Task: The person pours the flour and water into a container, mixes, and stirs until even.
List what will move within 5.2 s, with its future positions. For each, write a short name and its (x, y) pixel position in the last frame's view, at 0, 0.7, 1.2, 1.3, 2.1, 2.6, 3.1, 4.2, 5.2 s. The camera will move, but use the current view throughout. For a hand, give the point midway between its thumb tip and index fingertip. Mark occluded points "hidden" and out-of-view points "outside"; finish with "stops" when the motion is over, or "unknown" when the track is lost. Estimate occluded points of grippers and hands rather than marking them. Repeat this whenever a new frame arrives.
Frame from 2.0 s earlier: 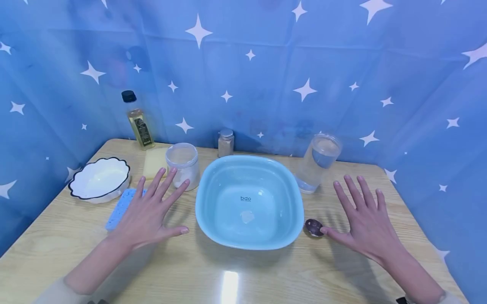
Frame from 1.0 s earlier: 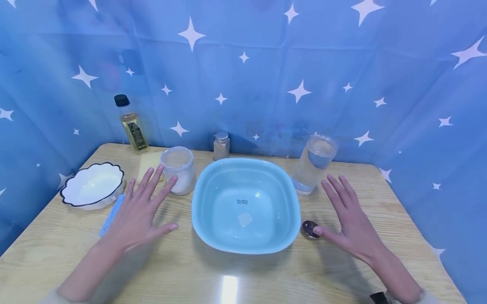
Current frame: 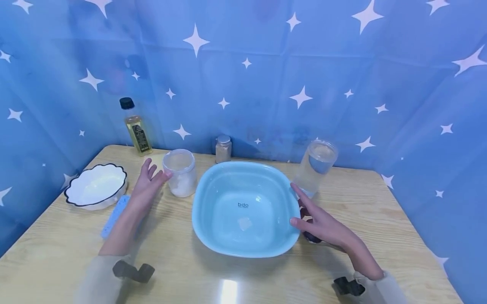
translucent plastic flour jar: (180, 172) (180, 171) (175, 163) (175, 161) (205, 166) (217, 173) (226, 178) (236, 184) (242, 191)
left hand: (164, 164) (185, 173) (181, 165) (179, 162) (205, 167) (217, 174) (227, 178) (234, 184) (241, 184)

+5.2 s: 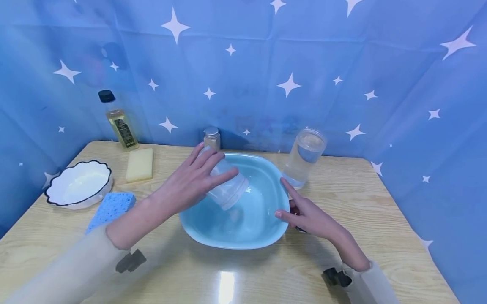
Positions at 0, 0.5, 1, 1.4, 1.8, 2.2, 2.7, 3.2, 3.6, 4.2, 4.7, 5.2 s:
translucent plastic flour jar: (227, 186) (229, 188) (229, 188) (230, 187) (229, 182) (229, 180) (223, 178) (216, 169) (191, 150) (154, 146) (148, 164) (157, 174)
left hand: (227, 178) (231, 178) (230, 179) (233, 182) (236, 183) (235, 182) (226, 180) (218, 169) (196, 149) (161, 144) (154, 162) (161, 173)

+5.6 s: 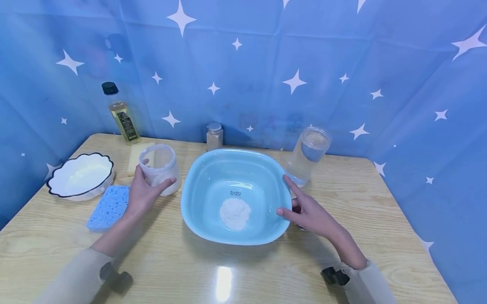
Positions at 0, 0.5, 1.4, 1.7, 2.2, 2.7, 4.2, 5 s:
left hand: (165, 168) (164, 184) (199, 185) stops
right hand: (287, 193) (287, 192) (287, 193) (287, 193) (322, 183) (332, 147) (309, 145) (313, 143)

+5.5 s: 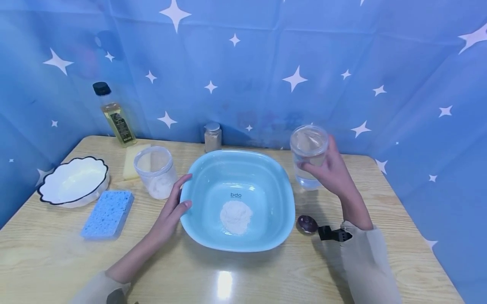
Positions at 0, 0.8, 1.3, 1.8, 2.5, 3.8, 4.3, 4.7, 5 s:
tall clear water jar: (309, 157) (300, 160) (296, 162) (295, 161) (295, 161) (291, 161) (303, 158) (309, 155) (310, 156)
right hand: (312, 147) (304, 155) (301, 156) (300, 158) (301, 158) (296, 158) (306, 149) (314, 145) (315, 146)

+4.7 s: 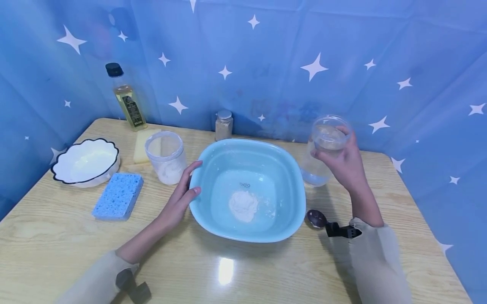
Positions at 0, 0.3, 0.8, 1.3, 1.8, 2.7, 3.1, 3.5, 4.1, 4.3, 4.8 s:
tall clear water jar: (325, 149) (327, 151) (322, 152) (310, 152) (306, 153) (319, 152) (321, 151) (323, 154) (325, 152) stops
right hand: (330, 139) (332, 140) (327, 143) (314, 150) (316, 151) (321, 144) (324, 142) (328, 142) (330, 142) (331, 143) (394, 201)

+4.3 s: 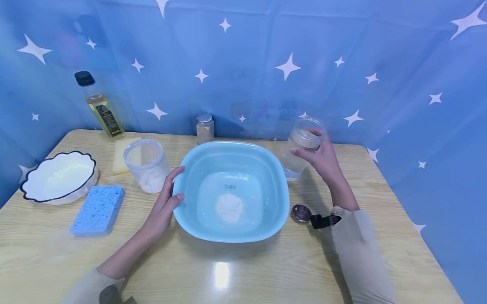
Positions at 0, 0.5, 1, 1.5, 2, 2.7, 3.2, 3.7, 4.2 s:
dark brown measuring spoon: (306, 215) (306, 215) (306, 215) (315, 221) (339, 202) (285, 180) (259, 178) (245, 185) (244, 183)
right hand: (308, 139) (368, 190) (338, 223) (338, 230) (360, 217) (318, 187) (291, 175) (273, 176) (261, 183)

